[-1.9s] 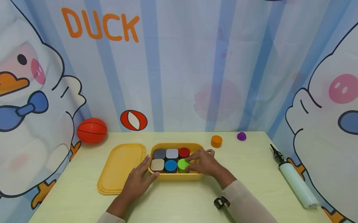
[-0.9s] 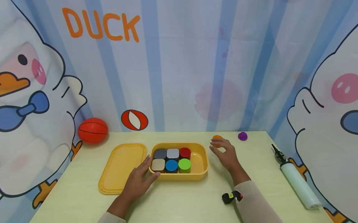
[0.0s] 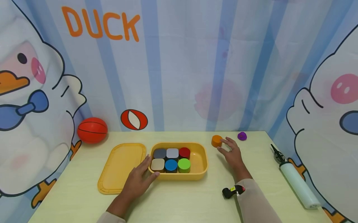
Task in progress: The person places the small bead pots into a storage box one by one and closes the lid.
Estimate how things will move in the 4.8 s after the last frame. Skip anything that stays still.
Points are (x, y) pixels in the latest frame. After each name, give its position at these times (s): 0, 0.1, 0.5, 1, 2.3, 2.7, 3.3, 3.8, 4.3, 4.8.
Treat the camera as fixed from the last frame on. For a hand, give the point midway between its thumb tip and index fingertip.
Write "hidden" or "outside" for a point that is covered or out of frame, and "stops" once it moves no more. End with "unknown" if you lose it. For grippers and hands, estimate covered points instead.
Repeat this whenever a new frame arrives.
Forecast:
orange bead pot: (216, 141) (216, 141) (216, 141) (216, 141) (216, 141) (215, 142) (211, 145) (208, 146) (203, 149) (197, 153)
right hand: (216, 141) (216, 141) (215, 140) (214, 138) (215, 138) (214, 139) (212, 143) (208, 144) (203, 148) (198, 152)

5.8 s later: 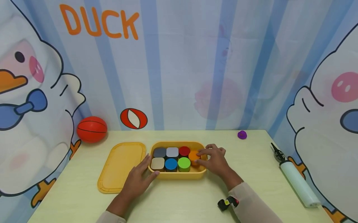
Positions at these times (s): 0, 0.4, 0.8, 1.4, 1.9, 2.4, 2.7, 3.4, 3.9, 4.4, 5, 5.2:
right hand: (194, 154) (195, 155) (195, 155) (195, 154) (194, 153) (194, 148) (191, 146) (168, 144) (146, 150) (133, 157) (130, 165) (130, 167)

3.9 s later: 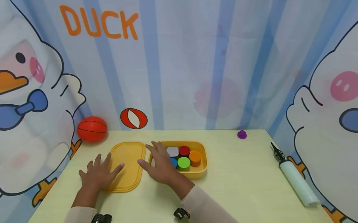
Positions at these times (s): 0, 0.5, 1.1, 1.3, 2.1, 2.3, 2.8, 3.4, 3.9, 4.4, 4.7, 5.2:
yellow storage box lid: (123, 166) (123, 166) (123, 166) (123, 166) (124, 167) (124, 166) (123, 160) (125, 150) (138, 144) (151, 141) (160, 142) (168, 154)
left hand: (122, 156) (122, 157) (122, 158) (122, 158) (123, 161) (123, 160) (122, 156) (124, 149) (138, 145) (146, 141) (148, 139) (150, 137)
right hand: (145, 149) (133, 157) (130, 165) (130, 167) (129, 170) (128, 170) (127, 169) (134, 160) (150, 152) (164, 149) (174, 148) (186, 154)

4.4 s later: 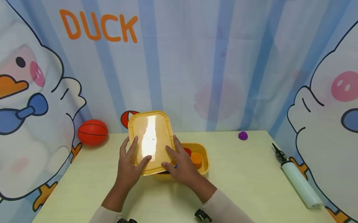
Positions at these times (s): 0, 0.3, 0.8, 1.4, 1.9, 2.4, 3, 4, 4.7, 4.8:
yellow storage box lid: (152, 143) (160, 144) (169, 156) (175, 158) (175, 145) (176, 147) (179, 142) stops
left hand: (147, 144) (149, 141) (150, 139) (157, 148) (156, 143) (157, 139) (157, 134) (157, 137) (159, 141) (159, 142)
right hand: (165, 151) (175, 150) (187, 156) (194, 152) (194, 145) (198, 142) (203, 141) (202, 133) (203, 137) (203, 139)

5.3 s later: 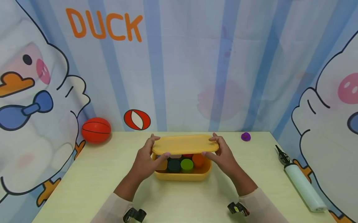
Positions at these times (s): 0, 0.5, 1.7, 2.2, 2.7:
yellow storage box lid: (185, 144) (184, 149) (180, 157) (180, 158) hidden
left hand: (166, 143) (166, 150) (164, 159) (164, 160) unknown
right hand: (204, 144) (201, 147) (196, 159) (197, 158) unknown

